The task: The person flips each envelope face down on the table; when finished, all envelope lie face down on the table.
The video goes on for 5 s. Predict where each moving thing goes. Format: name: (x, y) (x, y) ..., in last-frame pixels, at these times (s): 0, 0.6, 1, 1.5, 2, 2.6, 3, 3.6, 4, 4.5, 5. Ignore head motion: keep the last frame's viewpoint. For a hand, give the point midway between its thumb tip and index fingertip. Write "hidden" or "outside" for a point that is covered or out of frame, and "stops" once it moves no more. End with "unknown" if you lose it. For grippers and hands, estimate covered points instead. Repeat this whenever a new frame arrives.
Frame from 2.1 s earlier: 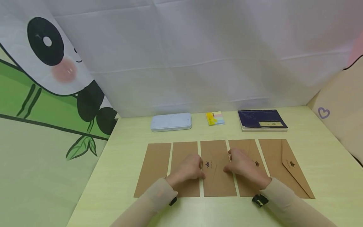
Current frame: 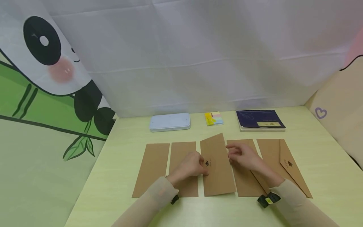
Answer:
brown paper envelope: (217, 165) (216, 164) (215, 163) (213, 162) (211, 160) (210, 159) (210, 158) (212, 158) (214, 159) (216, 163) (216, 166)
left hand: (199, 171) (206, 164) (207, 160) (208, 156) (207, 151) (205, 148) (203, 148) (198, 144) (196, 149) (196, 156) (196, 161)
right hand: (222, 151) (219, 152) (213, 158) (209, 161) (207, 158) (206, 156) (206, 156) (209, 157) (211, 157) (214, 162) (214, 165)

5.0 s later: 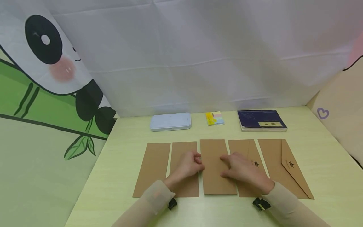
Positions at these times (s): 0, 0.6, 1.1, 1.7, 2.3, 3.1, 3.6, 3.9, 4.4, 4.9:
left hand: (197, 161) (197, 167) (198, 167) (202, 165) (214, 159) (227, 166) (226, 171) (223, 171) (224, 171) (226, 171)
right hand: (215, 165) (214, 167) (215, 168) (219, 164) (235, 159) (249, 157) stops

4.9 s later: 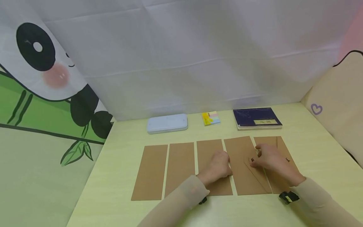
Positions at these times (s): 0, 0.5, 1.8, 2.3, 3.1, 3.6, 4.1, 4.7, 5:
brown paper envelope: (246, 165) (247, 163) (247, 162) (246, 162) (244, 160) (244, 159) (244, 157) (246, 158) (246, 160)
left hand: (223, 171) (223, 170) (236, 160) (236, 157) (238, 152) (239, 148) (239, 146) (233, 147) (231, 149)
right hand: (248, 156) (249, 154) (248, 149) (245, 150) (242, 154) (239, 153) (239, 153) (241, 154) (241, 156)

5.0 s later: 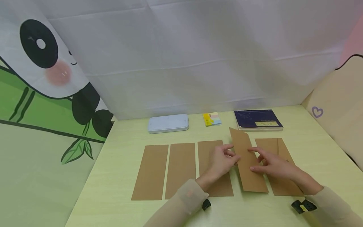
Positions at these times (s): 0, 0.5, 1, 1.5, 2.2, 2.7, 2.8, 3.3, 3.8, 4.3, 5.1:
left hand: (232, 150) (230, 160) (228, 170) (229, 174) (230, 173) (243, 161) (246, 161) (257, 170) (259, 173) (255, 171) (256, 172)
right hand: (243, 157) (243, 160) (244, 164) (244, 165) (245, 163) (263, 159) (268, 159) (284, 159) (285, 162) (284, 162) (287, 160)

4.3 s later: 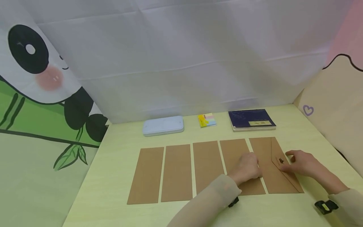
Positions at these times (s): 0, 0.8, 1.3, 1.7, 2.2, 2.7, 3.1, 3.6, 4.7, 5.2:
brown paper envelope: (274, 164) (275, 163) (277, 162) (277, 159) (275, 159) (274, 158) (273, 157) (273, 157) (277, 160) (276, 162)
left hand: (250, 170) (251, 171) (260, 170) (266, 162) (266, 157) (268, 152) (268, 149) (269, 151) (262, 153) (257, 158)
right hand: (277, 160) (280, 158) (283, 154) (282, 152) (276, 152) (271, 157) (268, 154) (268, 154) (273, 158) (274, 161)

